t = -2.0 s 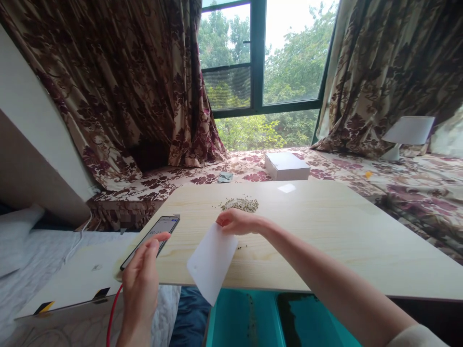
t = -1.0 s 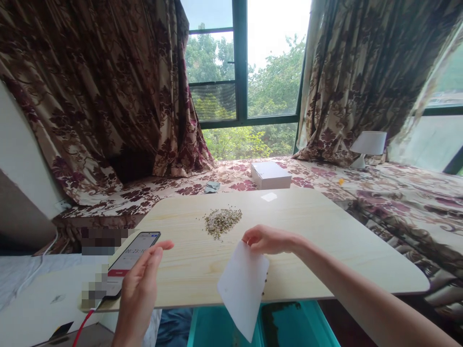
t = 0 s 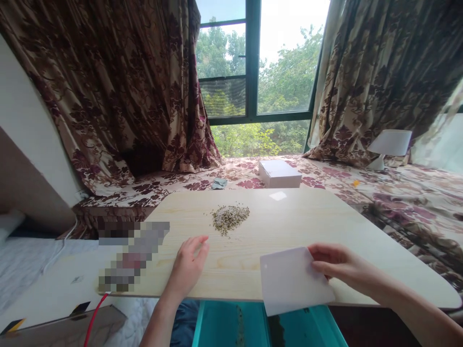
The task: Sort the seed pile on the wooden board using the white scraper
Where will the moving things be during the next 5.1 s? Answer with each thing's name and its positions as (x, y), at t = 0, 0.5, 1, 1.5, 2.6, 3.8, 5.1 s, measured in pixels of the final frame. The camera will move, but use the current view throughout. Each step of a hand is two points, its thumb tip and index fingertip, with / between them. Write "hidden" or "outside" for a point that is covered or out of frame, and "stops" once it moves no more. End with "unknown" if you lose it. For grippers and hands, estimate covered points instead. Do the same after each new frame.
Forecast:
white plastic scraper: (294, 280) (260, 216) (263, 226) (258, 244) (252, 223) (254, 245) (264, 219)
right hand: (307, 258)/(302, 257) (274, 210)/(269, 206) (277, 221)/(272, 217) (272, 235)/(267, 234) (266, 220)/(264, 216) (270, 235)/(267, 230) (280, 215)/(277, 209)

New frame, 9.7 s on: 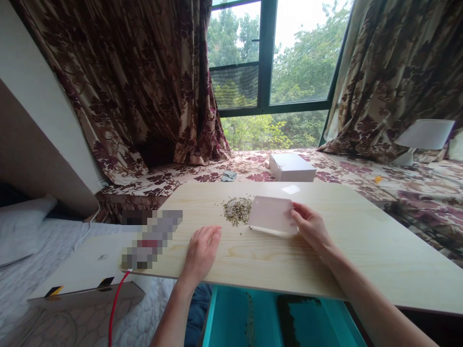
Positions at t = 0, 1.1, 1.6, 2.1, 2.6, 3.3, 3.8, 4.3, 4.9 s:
white plastic scraper: (273, 215) (264, 210) (251, 220) (231, 251) (242, 245) (264, 209) (258, 212) (261, 236) (295, 269)
left hand: (219, 231)/(223, 230) (219, 231)/(224, 230) (213, 227)/(221, 226) (208, 224)/(216, 224) (211, 225)/(217, 225) (213, 225)/(219, 227) stops
right hand: (288, 209)/(285, 204) (280, 203)/(278, 200) (255, 202)/(251, 201) (234, 222)/(230, 221) (244, 219)/(240, 219) (279, 203)/(278, 202) (272, 205)/(269, 203) (272, 219)/(268, 217) (311, 240)/(303, 239)

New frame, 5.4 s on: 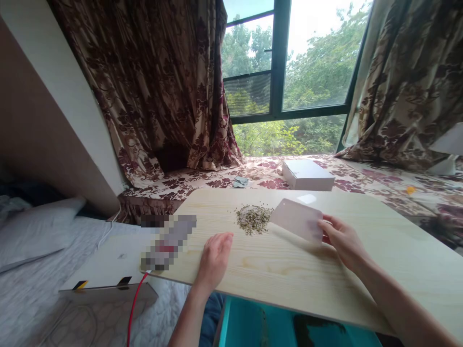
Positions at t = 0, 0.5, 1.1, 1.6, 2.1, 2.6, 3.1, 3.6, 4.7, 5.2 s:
white plastic scraper: (297, 220) (296, 225) (295, 226) (291, 228) (291, 228) (293, 230) (294, 229) (291, 232) (281, 221) (279, 222)
right hand: (314, 221)/(311, 215) (314, 224)/(312, 217) (311, 224)/(311, 219) (308, 225)/(305, 219) (305, 224)/(303, 218) (309, 225)/(307, 219) (310, 225)/(308, 219) (307, 226)/(305, 219) (296, 213)/(294, 211) (293, 214)/(291, 212)

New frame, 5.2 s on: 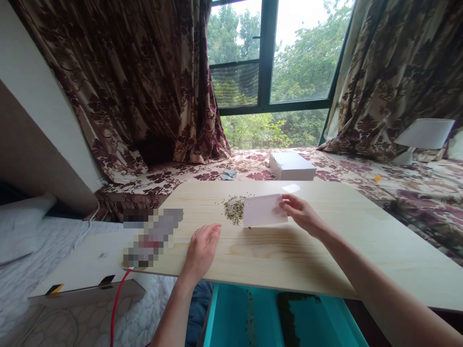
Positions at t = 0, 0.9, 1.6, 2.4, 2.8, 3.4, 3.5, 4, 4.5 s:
white plastic scraper: (265, 210) (242, 218) (240, 243) (283, 221) (305, 266) (278, 208) (274, 211) (270, 214) (273, 215)
left hand: (218, 228)/(222, 227) (206, 222)/(214, 222) (204, 222)/(212, 224) (210, 223)/(215, 226) (212, 224)/(217, 227) (219, 229)/(221, 226) stops
right hand: (278, 202)/(276, 200) (257, 209)/(252, 205) (251, 219)/(244, 218) (298, 215)/(292, 210) (313, 240)/(304, 236) (294, 209)/(292, 202) (290, 210)/(288, 203) (285, 213)/(282, 205) (288, 213)/(284, 205)

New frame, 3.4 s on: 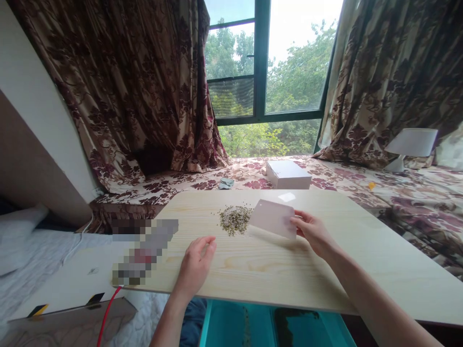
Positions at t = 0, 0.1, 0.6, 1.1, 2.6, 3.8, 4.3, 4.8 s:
white plastic scraper: (273, 218) (269, 221) (265, 224) (268, 226) (262, 228) (206, 245) (219, 252) (251, 269)
left hand: (214, 241)/(216, 238) (214, 242)/(217, 238) (214, 243)/(217, 239) (214, 244)/(217, 239) (214, 243)/(217, 239) (173, 233)/(189, 231) (179, 233)/(193, 233) (183, 233)/(195, 234)
right hand: (288, 219)/(286, 212) (284, 220)/(282, 213) (279, 223)/(277, 215) (282, 224)/(278, 215) (276, 222)/(275, 215) (226, 227)/(219, 225) (233, 231)/(227, 230) (263, 238)/(255, 239)

